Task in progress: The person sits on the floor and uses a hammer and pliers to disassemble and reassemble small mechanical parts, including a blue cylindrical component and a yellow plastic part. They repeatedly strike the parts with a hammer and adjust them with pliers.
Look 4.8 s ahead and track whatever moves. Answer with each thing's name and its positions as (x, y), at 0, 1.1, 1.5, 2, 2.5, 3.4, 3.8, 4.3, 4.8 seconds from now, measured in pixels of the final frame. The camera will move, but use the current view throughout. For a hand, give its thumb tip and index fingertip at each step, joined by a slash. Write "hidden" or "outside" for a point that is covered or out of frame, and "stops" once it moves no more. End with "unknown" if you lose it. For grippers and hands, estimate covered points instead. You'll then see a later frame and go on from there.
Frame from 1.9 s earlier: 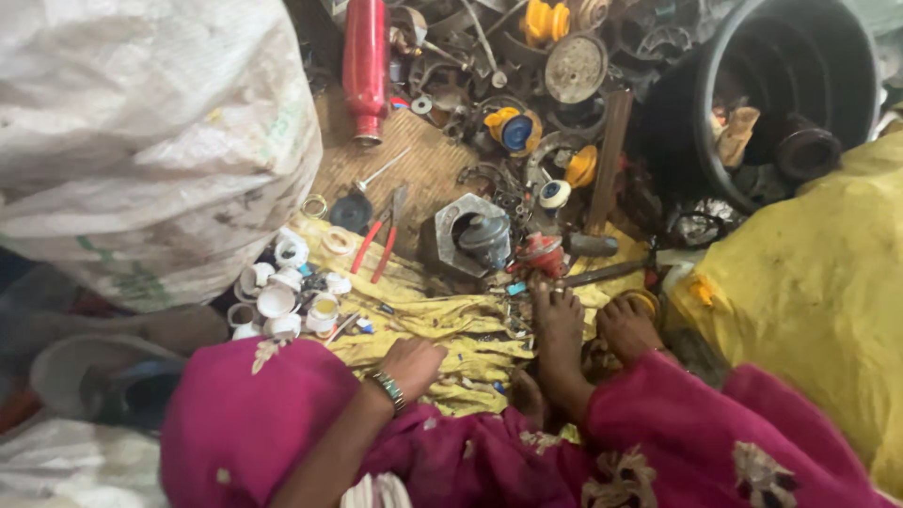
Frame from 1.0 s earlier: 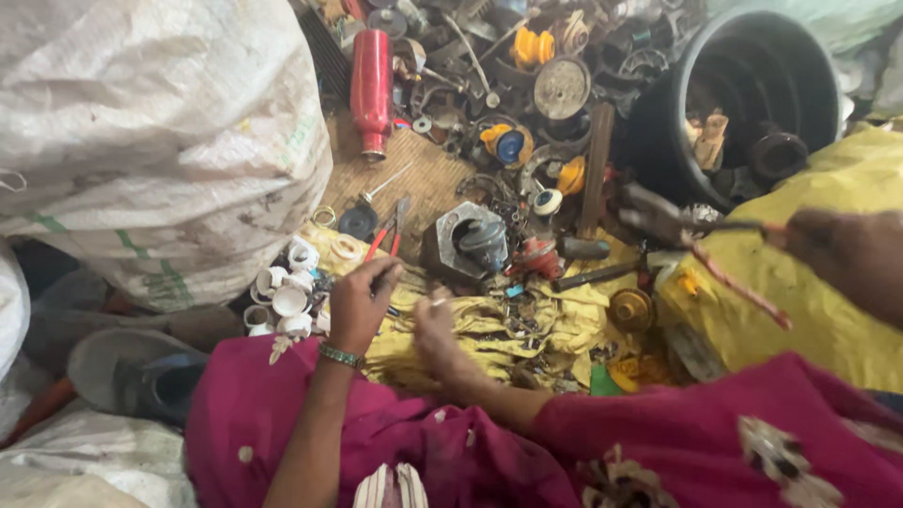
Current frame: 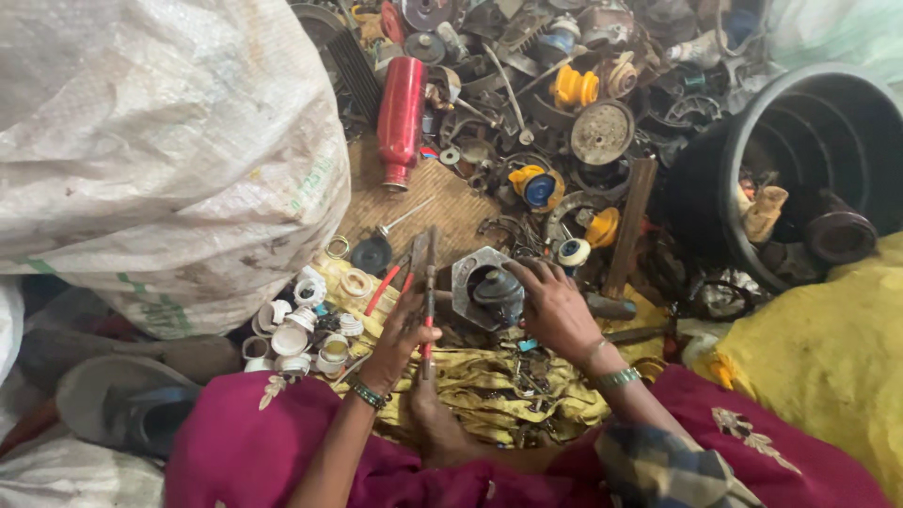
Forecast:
blue gas regulator body: (498, 294) (536, 275) (529, 272) (526, 269) (520, 276) (455, 227) (445, 159) stops
large red-handled pliers: (429, 299) (463, 323) (477, 329) (472, 326) (473, 321) (431, 314) (436, 309) (444, 292) (446, 318)
left hand: (435, 331)/(438, 299) (453, 379)/(467, 335) (459, 396)/(469, 358) (455, 372)/(464, 354) (453, 360)/(455, 339) (430, 336)/(423, 326) (428, 319)/(442, 313) (446, 320)/(442, 302) (452, 328)/(461, 321)
right hand: (521, 308)/(509, 263) (555, 270)/(557, 266) (545, 275)/(550, 267) (531, 278)/(546, 253) (527, 284)/(541, 263) (519, 285)/(515, 270) (478, 325)/(476, 311) (469, 339)/(459, 338) (508, 241)/(506, 222)

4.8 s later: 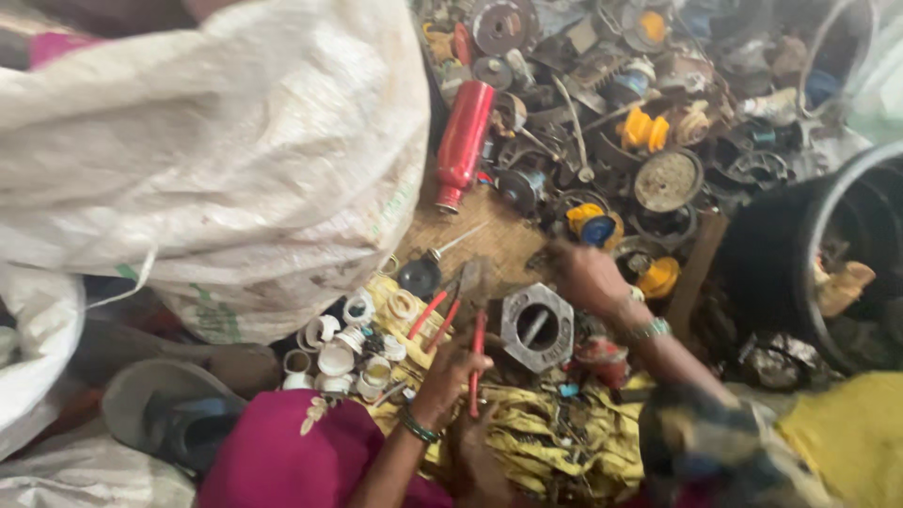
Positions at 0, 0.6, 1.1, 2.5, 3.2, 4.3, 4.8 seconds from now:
blue gas regulator body: (519, 190) (518, 162) (681, 304) (647, 353) (649, 358) (632, 355) (635, 360)
large red-handled pliers: (478, 346) (491, 330) (517, 349) (517, 409) (517, 411) (507, 395) (497, 403)
left hand: (484, 357)/(493, 350) (494, 367)/(498, 343) (509, 391)/(525, 354) (483, 446)/(519, 425) (481, 451)/(505, 447) (494, 418)/(483, 401) (494, 426)/(484, 408)
right hand: (548, 273)/(548, 253) (511, 195)/(497, 173) (721, 283)/(668, 273) (644, 346)/(618, 319) (639, 353)/(613, 321) (607, 370)/(597, 325) (651, 342)/(631, 290)

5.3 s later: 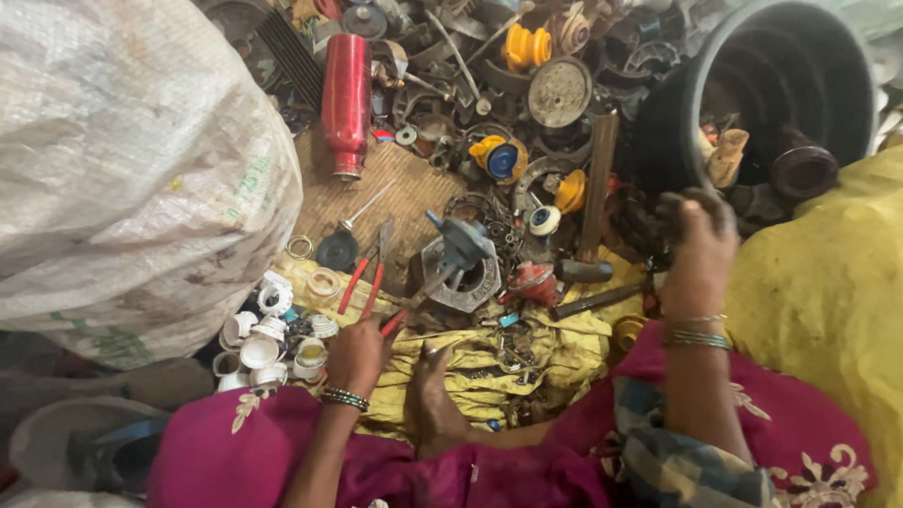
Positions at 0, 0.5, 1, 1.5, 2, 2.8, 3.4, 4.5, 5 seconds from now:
blue gas regulator body: (463, 243) (458, 241) (465, 250) (473, 255) stops
large red-handled pliers: (409, 306) (409, 298) (410, 298) (418, 296) (425, 302) (429, 299) (427, 302) (419, 302) (431, 301)
wooden-handled hammer: (595, 202) (604, 185) (665, 237) (625, 259) (679, 256) (729, 267) (742, 311) (545, 312) (705, 316)
left hand: (390, 327)/(380, 329) (385, 320)/(376, 312) (376, 305)/(374, 310) (385, 302)/(379, 317) (387, 310)/(388, 321) (394, 308)/(393, 320) (393, 309)/(394, 321) (391, 306)/(389, 303) (394, 311)/(394, 324)
right hand: (692, 203)/(688, 190) (597, 248)/(578, 223) (629, 249)/(637, 235) (619, 288)/(612, 259) (652, 292)/(682, 271) (723, 273)/(715, 255) (778, 296)/(791, 258) (528, 300)/(539, 286) (726, 324)/(725, 271)

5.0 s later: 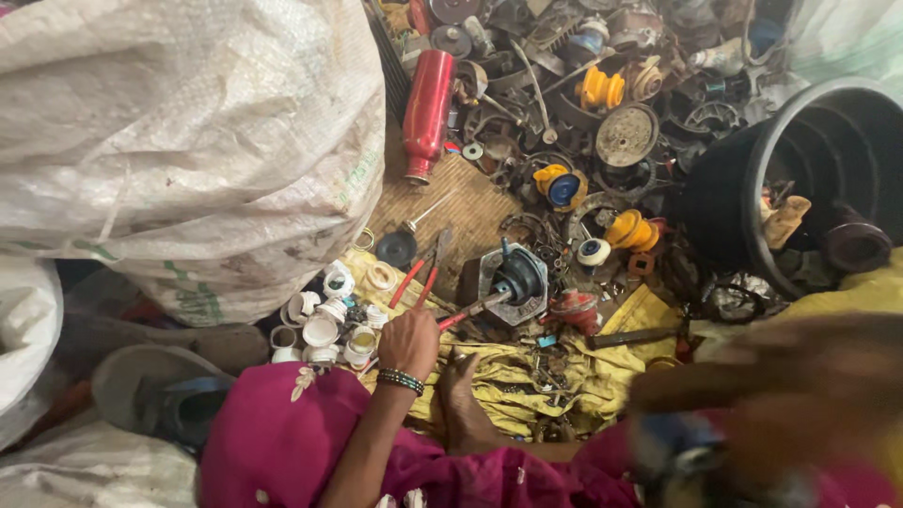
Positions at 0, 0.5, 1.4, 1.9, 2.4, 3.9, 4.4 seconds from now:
blue gas regulator body: (516, 277) (515, 276) (514, 279) (510, 276) (517, 277) (514, 296) (504, 287)
large red-handled pliers: (463, 313) (461, 314) (457, 315) (455, 314) (455, 314) (455, 339) (449, 342)
wooden-handled hammer: (776, 370) (722, 332) (817, 363) (634, 352) (629, 378) (573, 391) (573, 391)
round blue regulator cover: hidden hidden hidden hidden (607, 192) (609, 199) (632, 285)
left hand: (427, 317)/(424, 330) (425, 319)/(423, 330) (420, 321)/(415, 331) (422, 321)/(416, 330) (441, 327)/(425, 324) (425, 344)/(425, 349) (419, 356)/(422, 324)
right hand: (783, 381)/(784, 332) (675, 355)/(676, 346) (740, 394)/(760, 368) (609, 354)/(613, 344) (624, 328)/(613, 334) (620, 180)/(627, 168) (643, 299)/(625, 291)

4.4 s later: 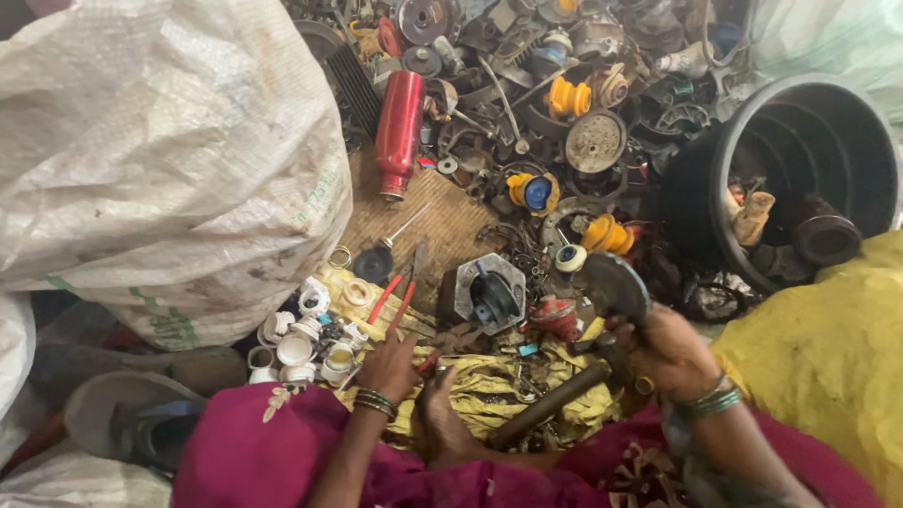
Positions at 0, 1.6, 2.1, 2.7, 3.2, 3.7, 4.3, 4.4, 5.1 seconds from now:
blue gas regulator body: (492, 296) (484, 292) (484, 292) (491, 305) (504, 297) (518, 331) stops
large red-handled pliers: (436, 354) (399, 360) stops
round blue regulator cover: (615, 288) (50, 492) outside hidden hidden hidden hidden hidden hidden
brass diaphragm disc with rubber rim: hidden hidden hidden hidden (512, 298) (521, 336) (523, 342) (521, 340) (518, 348)
left hand: (410, 370)/(412, 338) (77, 482)/(17, 487) (238, 389)/(202, 363) (493, 337)/(479, 313) (490, 331)/(486, 300) (502, 367)/(508, 313) (517, 386)/(510, 316) stops
right hand: (626, 301)/(609, 294) (541, 350)/(526, 333) (587, 305)/(573, 287) (547, 341)/(541, 314) (527, 347)/(546, 285) (531, 347)/(540, 307) (540, 345)/(539, 305) (541, 347)/(533, 309) (534, 359)/(521, 319)

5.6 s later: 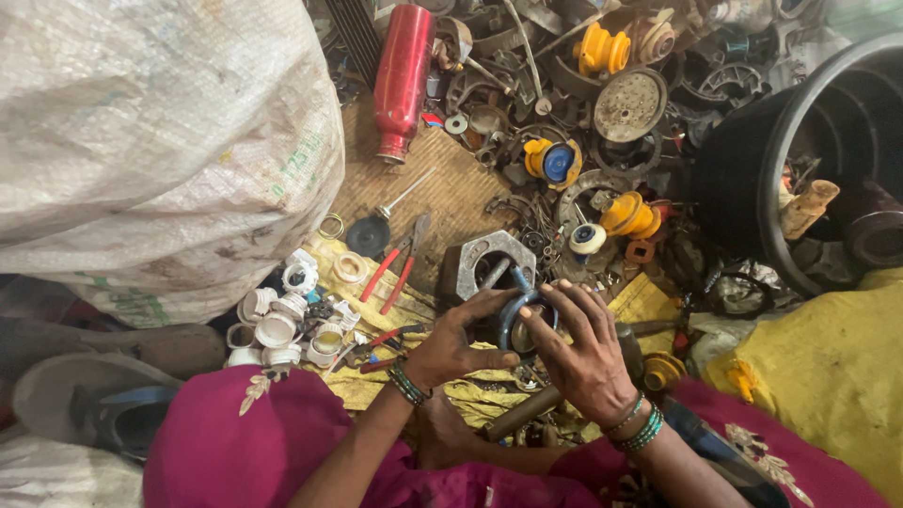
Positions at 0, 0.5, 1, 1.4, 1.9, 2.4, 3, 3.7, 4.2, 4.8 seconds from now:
blue gas regulator body: (525, 320) (521, 319) (521, 328) (527, 322) (527, 326) (519, 317) (521, 316) (527, 316) (520, 311) (487, 286)
brass diaphragm disc with rubber rim: (523, 334) (521, 333) (532, 345) (535, 341) (534, 346) (524, 331) (527, 329) (530, 330) (523, 321) (500, 344)
left hand: (514, 368)/(518, 295) (514, 365)/(517, 296) (523, 373)/(530, 305) (522, 364)/(524, 297) (519, 366)/(527, 303) (510, 350)/(513, 297) (513, 351)/(515, 294) (513, 344)/(520, 296) (506, 328)/(514, 288) (469, 297)/(481, 276)
right hand: (539, 343)/(528, 307) (537, 341)/(527, 308) (550, 333)/(541, 315) (565, 343)/(550, 326) (563, 348)/(552, 333) (549, 331)/(548, 307) (554, 326)/(555, 322) (548, 337)/(548, 347) (544, 337)/(541, 336) (529, 357)/(524, 360)

